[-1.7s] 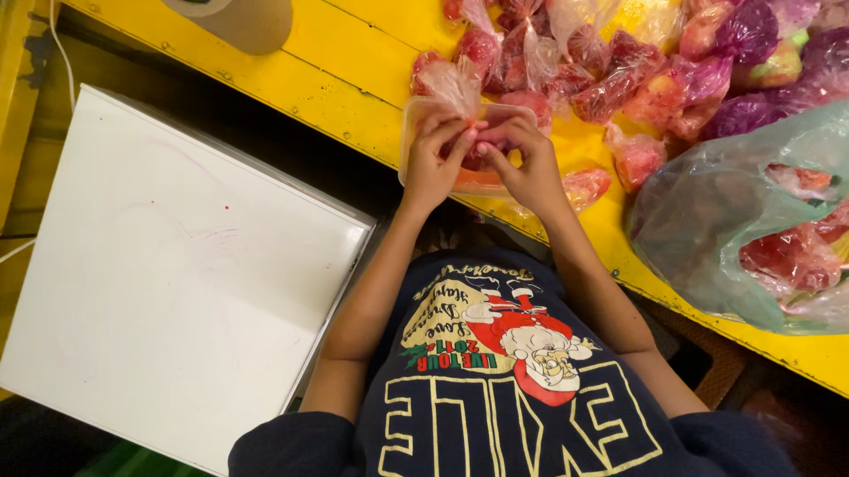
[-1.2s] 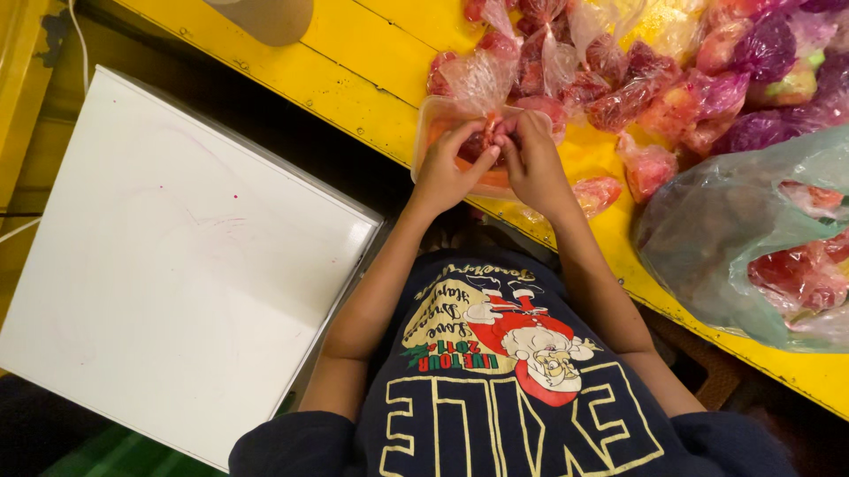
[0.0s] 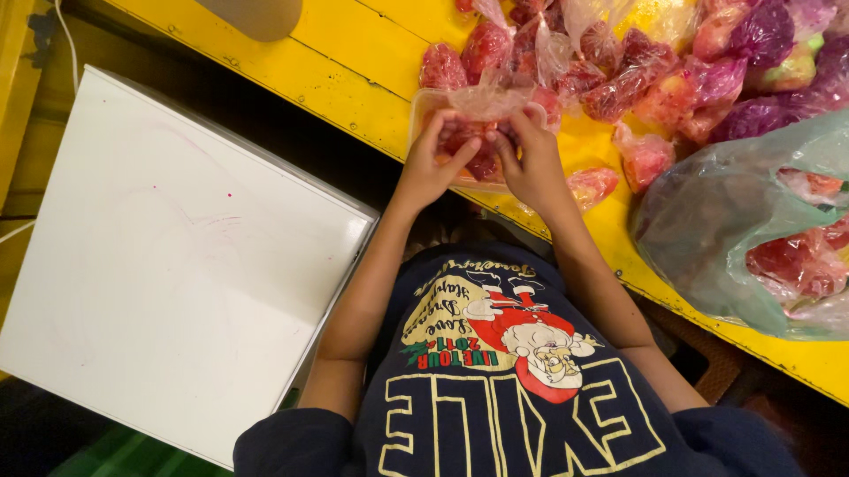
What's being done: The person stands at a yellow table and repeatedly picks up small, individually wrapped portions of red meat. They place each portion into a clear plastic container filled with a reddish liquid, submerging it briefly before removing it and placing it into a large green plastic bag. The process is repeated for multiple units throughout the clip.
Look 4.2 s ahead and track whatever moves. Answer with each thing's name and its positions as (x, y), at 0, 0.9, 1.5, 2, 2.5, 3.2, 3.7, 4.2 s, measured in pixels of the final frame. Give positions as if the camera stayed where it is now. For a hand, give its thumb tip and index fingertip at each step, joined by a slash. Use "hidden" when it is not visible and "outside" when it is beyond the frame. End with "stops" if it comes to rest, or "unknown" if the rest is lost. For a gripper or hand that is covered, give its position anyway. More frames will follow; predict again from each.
knotted clear bag of red meat: (475, 143) (480, 136) (480, 122) (483, 125) (504, 135) (487, 131) stops
left hand: (477, 142)/(468, 123) (470, 132)/(472, 119) (466, 142)/(465, 114) (467, 153)/(461, 115) (473, 164)/(481, 126) (467, 140)/(461, 135) (464, 131)/(450, 120) (470, 139)/(464, 134)
right hand: (492, 135)/(500, 134) (511, 130)/(509, 131) (505, 132)/(511, 117) (500, 141)/(514, 111) (482, 149)/(492, 113) (514, 127)/(526, 117) (510, 124)/(520, 124) (499, 130)/(507, 131)

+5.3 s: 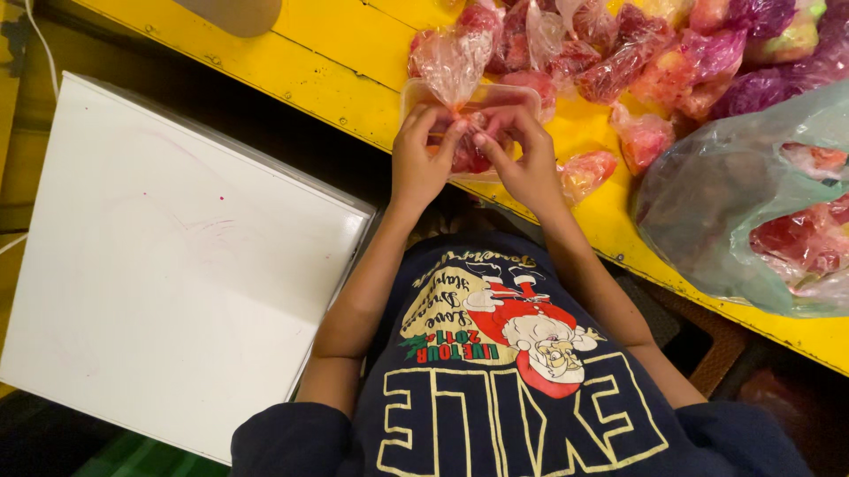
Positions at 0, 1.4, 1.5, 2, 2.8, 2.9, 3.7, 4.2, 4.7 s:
knotted clear bag of red meat: (470, 143) (485, 144) (485, 146) (579, 169) outside outside outside stops
oblong clear bag of red meat: (621, 62) (621, 62) (621, 62) (621, 62) (621, 62) (621, 62) (621, 62) (606, 55) (501, 98)
left hand: (462, 124)/(453, 120) (481, 133)/(481, 118) (475, 137)/(477, 111) (590, 136)/(581, 126) outside outside (608, 110)/(621, 74) (534, 129)/(544, 102) (494, 130)/(487, 88)
right hand: (479, 138)/(491, 132) (503, 120)/(508, 120) (503, 125)/(512, 127) (597, 169)/(643, 134) outside outside (620, 129)/(640, 103) (587, 101)/(620, 58) (529, 93)/(535, 71)

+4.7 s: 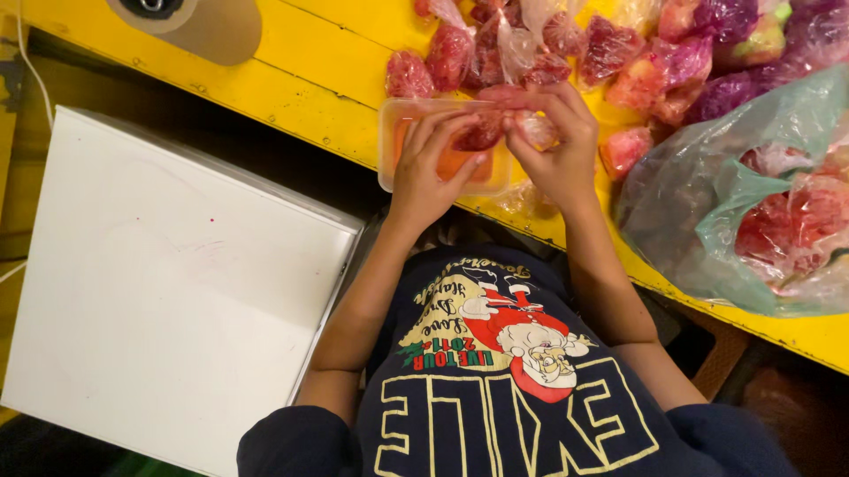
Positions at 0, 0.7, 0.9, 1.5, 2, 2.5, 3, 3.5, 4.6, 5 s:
oblong clear bag of red meat: (483, 129) (460, 145) (460, 156) (462, 156) (463, 156) (463, 140) (460, 149) (465, 132) (455, 132) (479, 124)
left hand: (479, 156)/(471, 119) (450, 145)/(450, 122) (455, 147)/(453, 134) (456, 144)/(446, 140) (453, 141)/(446, 136) (458, 136)/(454, 125) (446, 130)/(445, 123) (452, 140)/(446, 112) (455, 132)/(436, 118) (453, 148)/(455, 114)
right hand: (509, 124)/(513, 105) (474, 152)/(469, 116) (472, 161)/(461, 130) (470, 150)/(468, 128) (475, 145)/(472, 126) (480, 144)/(500, 106) (475, 136)/(476, 128) (496, 120)/(496, 110) (470, 150)/(481, 117) (475, 150)/(489, 107)

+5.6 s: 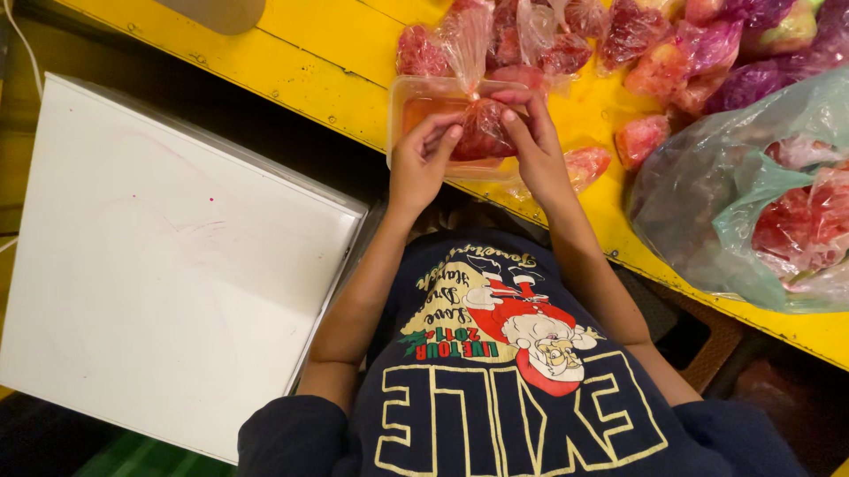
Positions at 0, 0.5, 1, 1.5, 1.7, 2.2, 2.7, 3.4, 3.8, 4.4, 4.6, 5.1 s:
oblong clear bag of red meat: (482, 133) (536, 141) (762, 203) outside outside outside stops
small clear bag of red meat: (565, 54) (565, 54) (565, 54) (565, 54) (565, 54) (565, 54) (565, 54) (595, 30) (529, 89) (479, 129) (477, 130) (484, 133)
left hand: (458, 130)/(463, 118) (497, 151)/(498, 134) (727, 205)/(746, 184) outside (838, 196)/outside (702, 159)/(713, 142) (512, 81)/(509, 61) (510, 88)/(512, 63) (500, 104)/(496, 84) (470, 120)/(470, 100) (469, 108)/(455, 106) (481, 121)/(480, 104)
right hand: (503, 115)/(495, 98) (538, 158)/(559, 110) (774, 231)/outside outside outside (740, 194)/(749, 185) (574, 78)/(590, 68) (568, 44)/(601, 11) (519, 117)/(543, 77) (486, 134)/(487, 111) (475, 136)/(483, 102) (479, 143)/(490, 113)

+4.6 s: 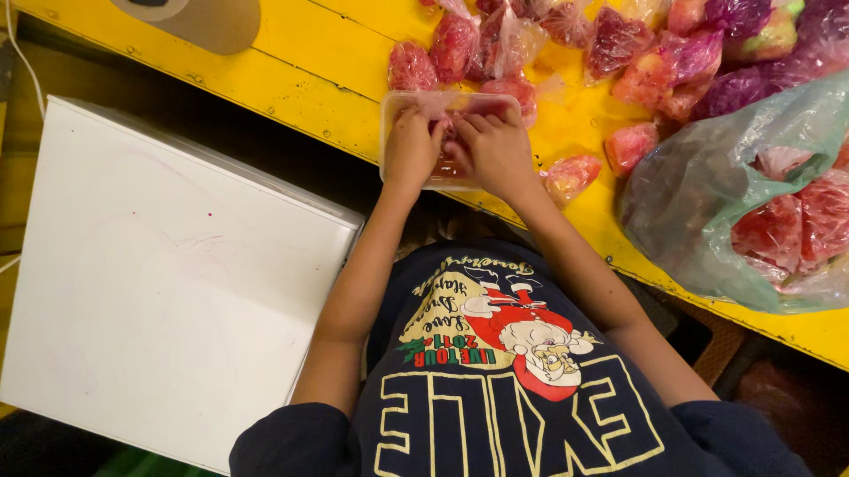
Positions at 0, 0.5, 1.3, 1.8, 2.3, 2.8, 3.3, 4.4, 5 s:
small clear bag of red meat: (451, 143) (456, 147) (464, 117) (468, 109) (468, 117) (465, 120) (466, 121) (464, 116) (468, 123)
left hand: (444, 122)/(431, 120) (454, 135)/(452, 119) (466, 142)/(446, 106) (455, 137)/(437, 116) (447, 132)/(437, 120) (439, 120)/(433, 122) (433, 120)/(431, 121) (434, 115)/(433, 123) (469, 141)/(443, 90)
right hand: (449, 150)/(455, 118) (453, 157)/(460, 128) (466, 134)/(479, 98) (482, 124)/(491, 87) (474, 129)/(488, 98) (465, 135)/(490, 118) (470, 134)/(491, 122) (477, 128)/(489, 119) (489, 118)/(489, 100)

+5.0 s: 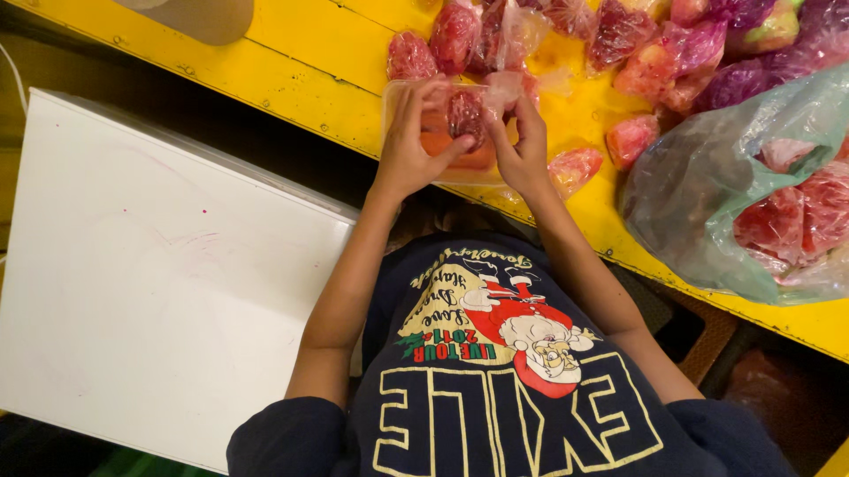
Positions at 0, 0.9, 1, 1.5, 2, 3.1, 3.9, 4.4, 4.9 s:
small clear bag of red meat: (467, 118) (465, 132) (475, 130) (603, 144) outside hidden hidden hidden hidden
clear bag of red meat with loose top: (503, 37) (503, 37) (503, 37) (503, 37) (503, 37) (503, 37) (517, 29) (524, 33) (551, 30)
left hand: (468, 137)/(441, 84) (452, 125)/(455, 98) (464, 133)/(461, 100) (592, 142)/(599, 103) outside (644, 179)/(658, 162) (448, 100)/(448, 87) (466, 97)/(468, 86) (462, 103)/(464, 89)
right hand: (489, 113)/(489, 94) (477, 157)/(483, 114) (476, 161)/(486, 109) (598, 171)/(649, 129) outside (699, 188)/(708, 178) (506, 54)/(542, 31) (499, 53)/outside (548, 59)/outside

